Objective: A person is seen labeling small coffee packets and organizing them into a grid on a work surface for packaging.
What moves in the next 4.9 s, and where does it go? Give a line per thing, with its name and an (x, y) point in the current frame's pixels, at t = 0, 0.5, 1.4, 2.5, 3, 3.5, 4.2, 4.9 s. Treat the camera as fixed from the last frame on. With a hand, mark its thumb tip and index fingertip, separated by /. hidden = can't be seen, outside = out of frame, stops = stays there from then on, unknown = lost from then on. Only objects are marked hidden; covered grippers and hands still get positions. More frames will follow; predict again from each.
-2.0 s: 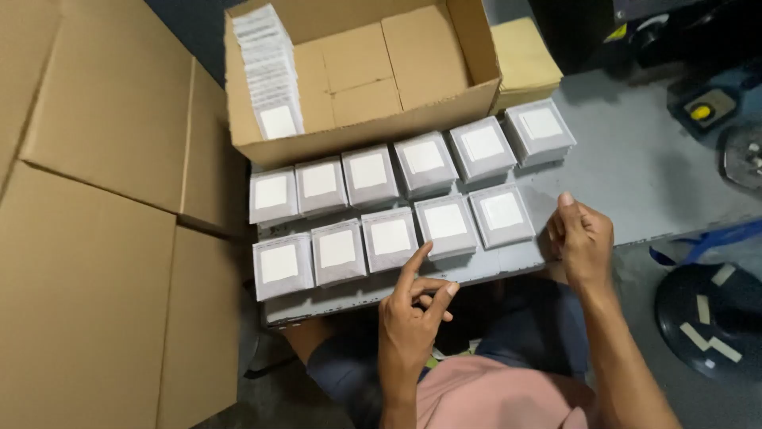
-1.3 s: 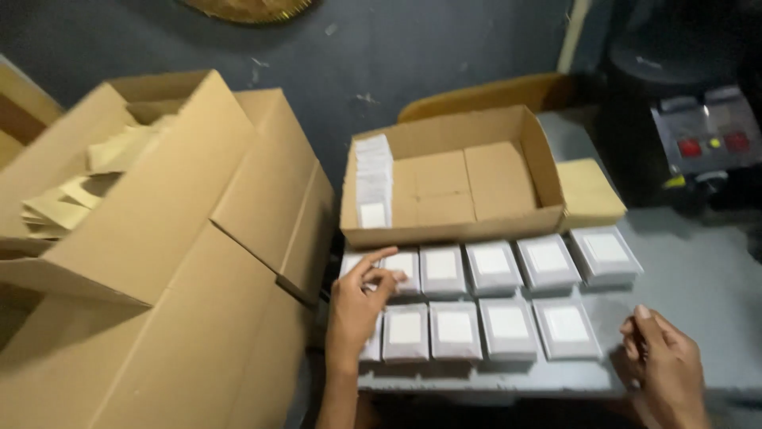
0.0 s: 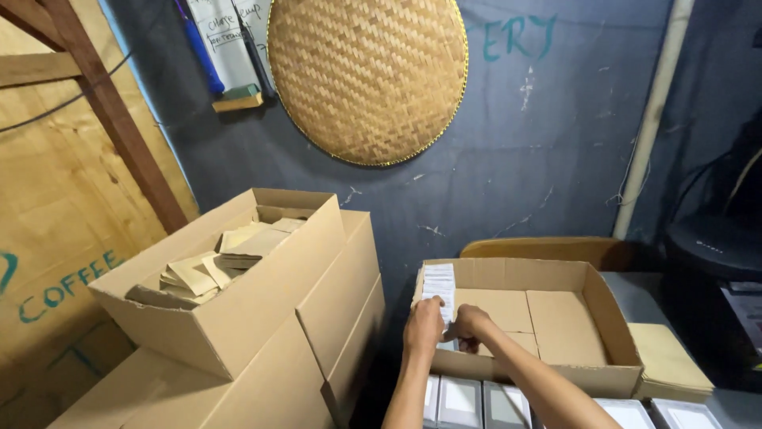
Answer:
white drip coffee packet: (448, 340) (477, 310) outside outside outside outside outside outside
left hand: (433, 315)/(442, 307) (442, 295)/(445, 292) outside outside outside outside outside outside
right hand: (442, 345)/(459, 340) (494, 310)/(492, 306) outside outside outside outside outside outside

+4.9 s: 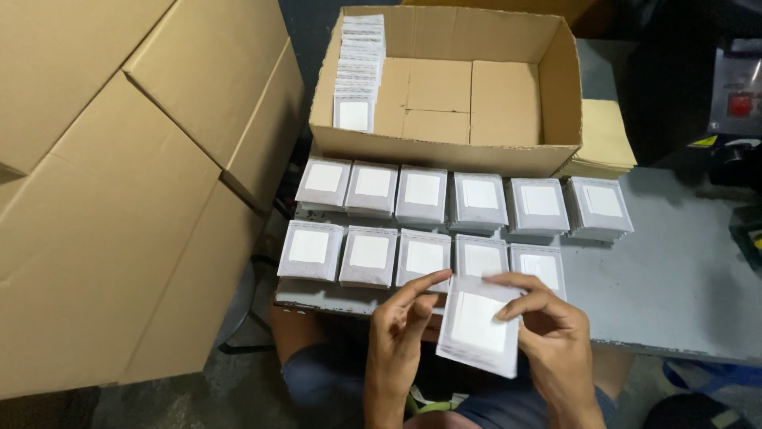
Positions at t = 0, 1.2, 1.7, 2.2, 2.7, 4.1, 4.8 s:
white drip coffee packet: (480, 324) (446, 304) (447, 298) (441, 311) (448, 298) (451, 291) (456, 301)
left hand: (429, 304)/(452, 272) (433, 294)/(430, 295) (438, 300)/(432, 291) (440, 301)/(434, 281) (449, 309)/(410, 256) (453, 322)/(431, 290) (445, 309)/(438, 299)
right hand: (495, 317)/(501, 319) (478, 301)/(495, 263) (473, 305)/(491, 266) (466, 323)/(472, 287) (483, 301)/(479, 301) (471, 313)/(473, 294) (470, 313)/(486, 263)

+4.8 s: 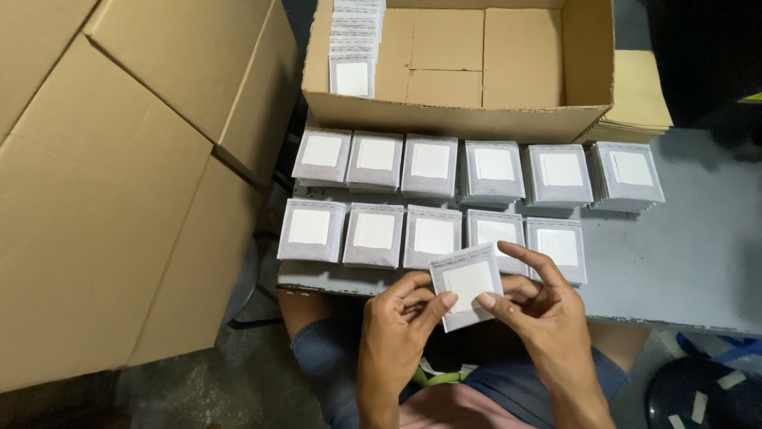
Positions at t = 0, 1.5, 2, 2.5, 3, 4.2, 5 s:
white drip coffee packet: (468, 286) (570, 250) (563, 246) (558, 247) stops
left hand: (456, 297)/(447, 284) (484, 300)/(470, 253) (493, 300)/(475, 249) (498, 304)/(479, 252) (497, 303)/(480, 254) (348, 21)/(362, 1) (332, 31)/(339, 11)
right hand: (483, 299)/(500, 244) (587, 254)/(594, 239) (583, 253)/(596, 236) (579, 257)/(595, 241) (557, 264)/(569, 247) (403, 74)/(400, 61) (383, 62)/(387, 54)

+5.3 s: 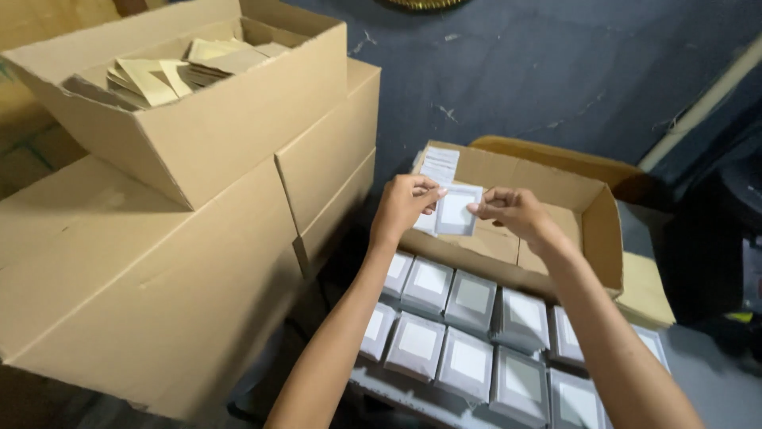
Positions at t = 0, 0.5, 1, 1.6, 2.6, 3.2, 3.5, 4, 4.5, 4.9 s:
white drip coffee packet: (457, 210) (493, 291) (491, 380) (488, 392) (494, 426) (484, 423) outside outside (488, 404) (478, 403)
left hand: (440, 195)/(441, 188) (486, 315)/(464, 284) (491, 403)/(476, 376) (487, 416)/(471, 390) outside/(485, 426) outside/(472, 411) outside/(472, 405) (468, 414)/outside outside/(467, 412) (467, 418)/(462, 413)
right hand: (472, 211)/(477, 207) (494, 316)/(496, 293) (509, 414)/(509, 380) (511, 423)/(514, 394) outside/(510, 405) outside/(505, 396) outside/(502, 397) (511, 422)/outside outside/(503, 414) outside/(494, 418)

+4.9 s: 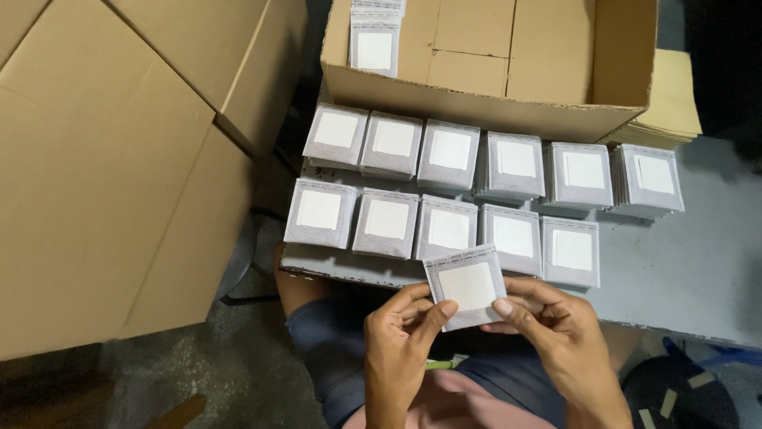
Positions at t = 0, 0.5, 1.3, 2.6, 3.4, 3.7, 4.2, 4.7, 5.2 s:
white drip coffee packet: (467, 287) (481, 301) (476, 342) (472, 306) (493, 321) (563, 287) (576, 250) (573, 250) (568, 248)
left hand: (455, 304)/(448, 292) (434, 297)/(456, 296) (467, 314)/(462, 320) (458, 310)/(425, 264) (479, 321)/(456, 307) (469, 313)/(453, 307) (490, 320)/(480, 308) (495, 321)/(489, 308) (496, 321)/(489, 308)
right hand: (498, 304)/(485, 285) (493, 316)/(498, 300) (474, 322)/(480, 273) (481, 329)/(468, 314) (517, 326)/(509, 318) (595, 304)/(599, 275) (616, 254)/(616, 234) (614, 253)/(621, 233) (620, 255)/(628, 236)

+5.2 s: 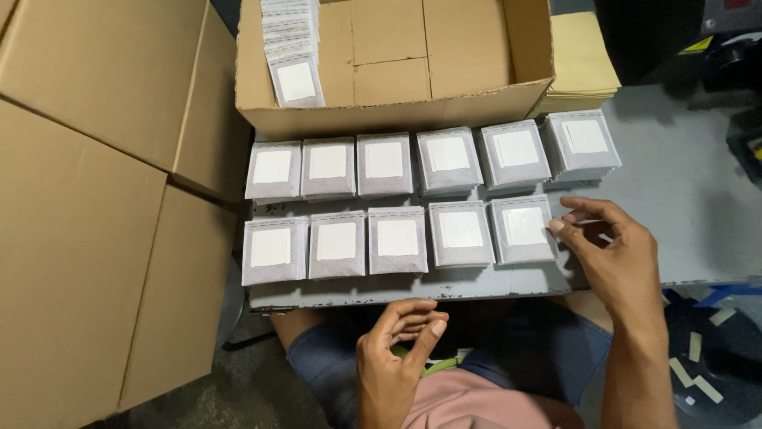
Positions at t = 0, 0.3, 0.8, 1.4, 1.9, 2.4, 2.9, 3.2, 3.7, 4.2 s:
white drip coffee packet: (295, 81) (295, 81) (295, 81) (295, 81) (295, 81) (295, 81) (301, 83) (304, 84) (301, 19) (373, 158)
left hand: (441, 320)/(435, 308) (443, 322)/(438, 307) (444, 322)/(439, 307) (411, 313)/(400, 300) (294, 174)/(285, 154) (292, 58)/(296, 33) (281, 64)/(293, 37) (283, 63)/(291, 40) (207, 5)/outside (382, 189)/(365, 175)
right hand: (555, 225)/(562, 204) (533, 244)/(538, 221) (533, 242)/(537, 223) (595, 208)/(596, 206) (611, 193)/(591, 203) (404, 64)/(401, 56) (306, 81)/(313, 70) (302, 87)/(314, 70) (320, 27)/(332, 12) (389, 138)/(399, 124)

